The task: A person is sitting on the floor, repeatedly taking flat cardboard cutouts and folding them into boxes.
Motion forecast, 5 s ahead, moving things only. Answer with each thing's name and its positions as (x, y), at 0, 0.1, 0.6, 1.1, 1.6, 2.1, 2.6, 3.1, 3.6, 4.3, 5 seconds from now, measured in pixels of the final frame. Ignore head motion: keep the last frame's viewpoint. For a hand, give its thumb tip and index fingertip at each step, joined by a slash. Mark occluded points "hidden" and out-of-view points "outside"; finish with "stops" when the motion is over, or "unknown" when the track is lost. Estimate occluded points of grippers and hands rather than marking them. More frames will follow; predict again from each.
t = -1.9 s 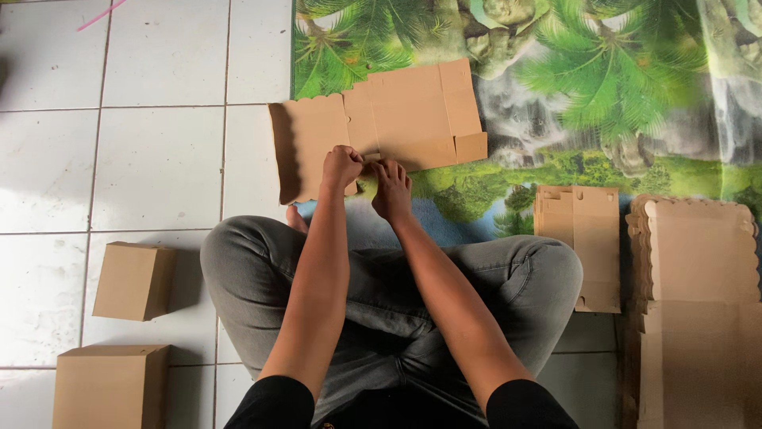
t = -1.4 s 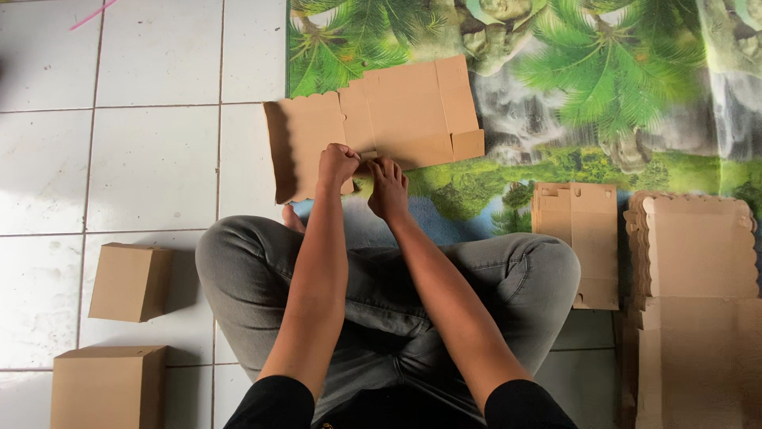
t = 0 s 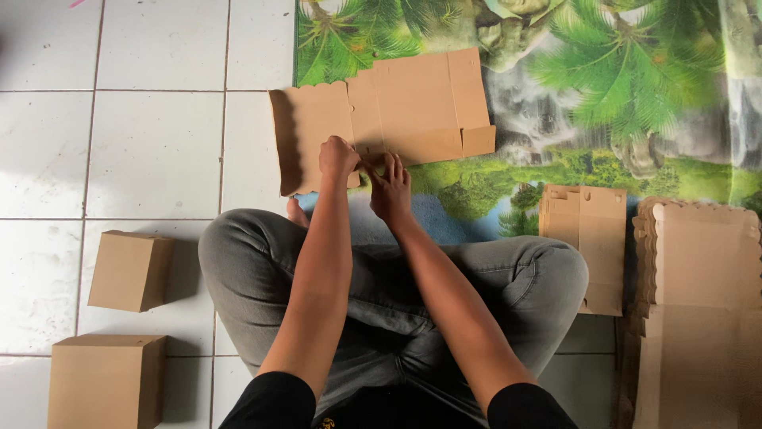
scalloped brown cardboard box cutout: (382, 116) (382, 115) (382, 114) (397, 113) (433, 110) (438, 109) stops
left hand: (347, 153)/(346, 157) (347, 152)/(346, 156) (347, 151)/(347, 156) (373, 155)/(374, 148) (383, 164)/(387, 166) (394, 156)/(387, 155) (387, 160)/(358, 161) (372, 166)/(359, 172) (378, 164)/(362, 168) (370, 168)/(360, 154) (372, 174)/(353, 165)
right hand: (379, 195)/(363, 165) (378, 196)/(365, 164) (377, 197)/(367, 160) (391, 194)/(379, 165) (427, 184)/(415, 152) (420, 188)/(405, 153) (419, 182)/(406, 154) (418, 183)/(409, 151) (401, 187)/(397, 159) (421, 181)/(416, 156) (406, 191)/(405, 157)

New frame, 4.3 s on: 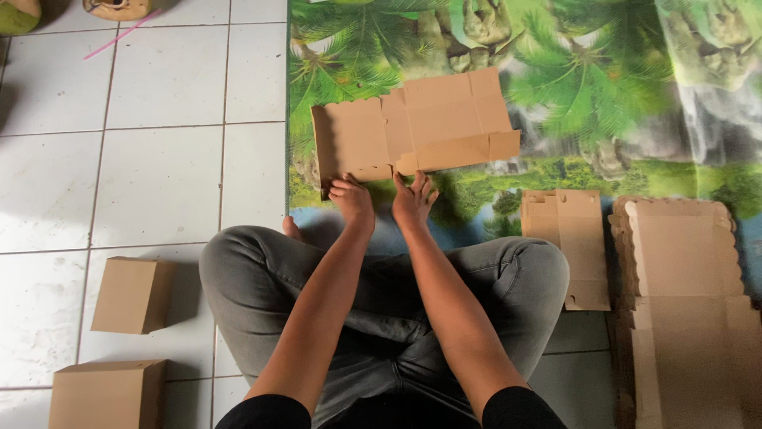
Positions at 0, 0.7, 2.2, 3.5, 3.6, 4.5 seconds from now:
scalloped brown cardboard box cutout: (412, 127) (410, 127) (399, 126) (358, 120) (356, 121) (342, 111)
left hand: (352, 188)/(343, 175) (355, 193)/(337, 186) (369, 191)/(366, 171) (399, 176)/(374, 171) (401, 177)/(374, 170) (380, 172)/(352, 166)
right hand: (401, 197)/(395, 174) (387, 206)/(383, 175) (380, 211)/(374, 189) (410, 200)/(421, 181) (412, 193)/(424, 173) (412, 196)/(410, 182)

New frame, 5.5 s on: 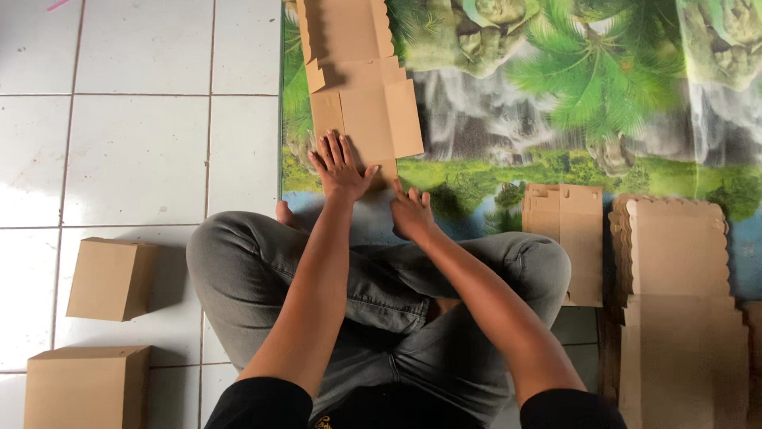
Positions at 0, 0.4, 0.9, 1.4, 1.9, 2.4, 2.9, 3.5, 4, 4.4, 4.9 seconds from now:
scalloped brown cardboard box cutout: (357, 86) (357, 86) (358, 86) (372, 106) (366, 102) (366, 102) (364, 102) (362, 113) stops
left hand: (374, 167)/(342, 138) (376, 167)/(343, 138) (375, 170)/(343, 139) (385, 191)/(358, 154) (383, 190)/(382, 160) (397, 202)/(381, 163) (393, 204)/(380, 159) (384, 200)/(384, 170) (399, 211)/(383, 169) (391, 205)/(385, 168) (386, 209)/(383, 167)
right hand: (394, 214)/(399, 214) (399, 203)/(396, 185) (401, 197)/(395, 159) (416, 172)/(437, 158) (381, 200)/(401, 173) (373, 159)/(399, 136) (370, 134)/(396, 102) (377, 203)/(398, 177) (361, 134)/(387, 106) (373, 184)/(388, 153) (375, 214)/(394, 194)

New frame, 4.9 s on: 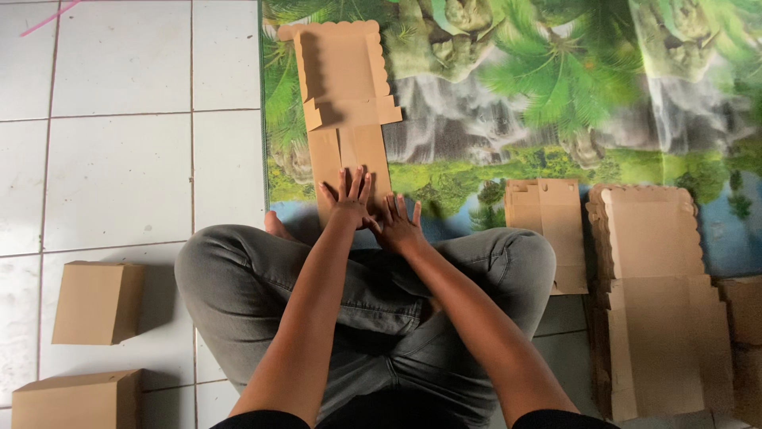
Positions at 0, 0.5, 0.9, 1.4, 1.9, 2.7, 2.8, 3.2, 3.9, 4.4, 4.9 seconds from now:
scalloped brown cardboard box cutout: (346, 124) (346, 121) (345, 119) (350, 122) (368, 130) (371, 144) stops
left hand: (376, 216)/(369, 174) (384, 214)/(371, 177) (389, 217)/(369, 174) (383, 222)/(373, 174) (390, 195)/(381, 167) (373, 186)/(375, 167) (372, 185)/(375, 165) (378, 191)/(381, 166) (372, 188)/(380, 169) (371, 195)/(379, 157) (357, 196)/(379, 159)
right hand: (365, 220)/(383, 200) (362, 182)/(378, 166) (350, 137)/(370, 123) (376, 218)/(390, 205) (368, 251)/(368, 225) (395, 189)/(396, 176) (395, 194)/(392, 181) (392, 213)/(383, 199) (394, 210)/(390, 200) (383, 215)/(379, 204) (385, 198)/(378, 194)

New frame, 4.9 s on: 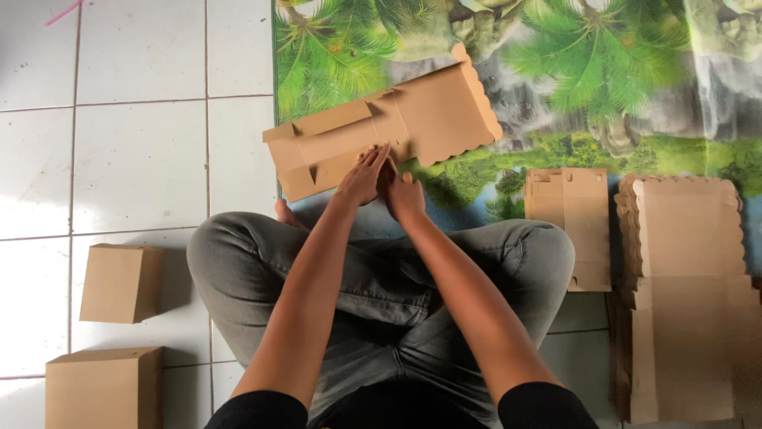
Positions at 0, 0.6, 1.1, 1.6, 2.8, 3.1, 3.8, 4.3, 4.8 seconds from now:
scalloped brown cardboard box cutout: (381, 127) (380, 128) (381, 128) (359, 138) (354, 143) (356, 144) (352, 143) (352, 147) (346, 144)
left hand: (365, 185)/(388, 146) (375, 179)/(392, 161) (373, 179)/(394, 151) (372, 179)/(369, 161) (392, 184)/(394, 158) (394, 185)/(396, 157) (382, 186)/(386, 146) (380, 173)/(385, 148) (381, 172)/(385, 174)
right hand: (391, 188)/(385, 184) (404, 187)/(403, 185) (390, 195)/(388, 196) (430, 179)/(427, 180) (428, 184)/(423, 179) (447, 175)/(447, 149) (424, 194)/(420, 195) (419, 188)/(414, 197) (403, 195)/(399, 202)

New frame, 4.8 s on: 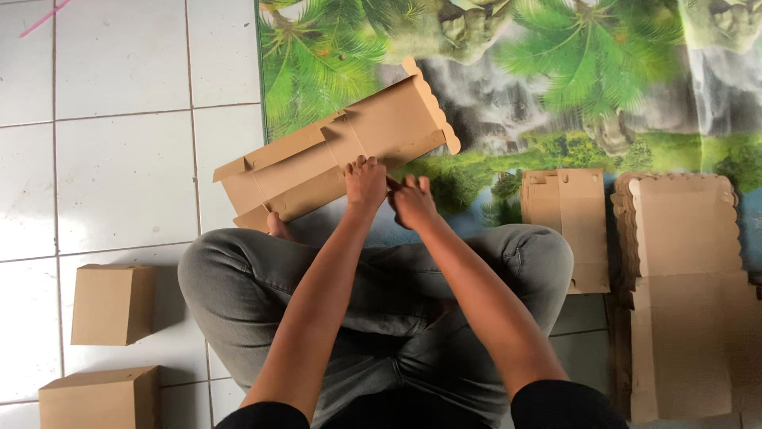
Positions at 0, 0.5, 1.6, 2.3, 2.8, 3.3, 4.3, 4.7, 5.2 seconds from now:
scalloped brown cardboard box cutout: (337, 153) (337, 152) (337, 151) (339, 148) (362, 122) (396, 110) (405, 110) stops
left hand: (374, 179)/(379, 181) (375, 178)/(378, 179) (372, 174)/(375, 168) (373, 181)/(376, 163) (401, 146)/(403, 119) (351, 159)/(321, 140) (351, 168)/(321, 132) (357, 197)/(340, 129) (356, 204)/(332, 135)
right hand: (397, 204)/(394, 212) (441, 179)/(438, 177) (397, 202)/(393, 207) (437, 176)/(434, 175) (423, 185)/(418, 178) (370, 186)/(375, 160) (440, 184)/(442, 167) (401, 213)/(431, 158) (395, 220)/(410, 157)

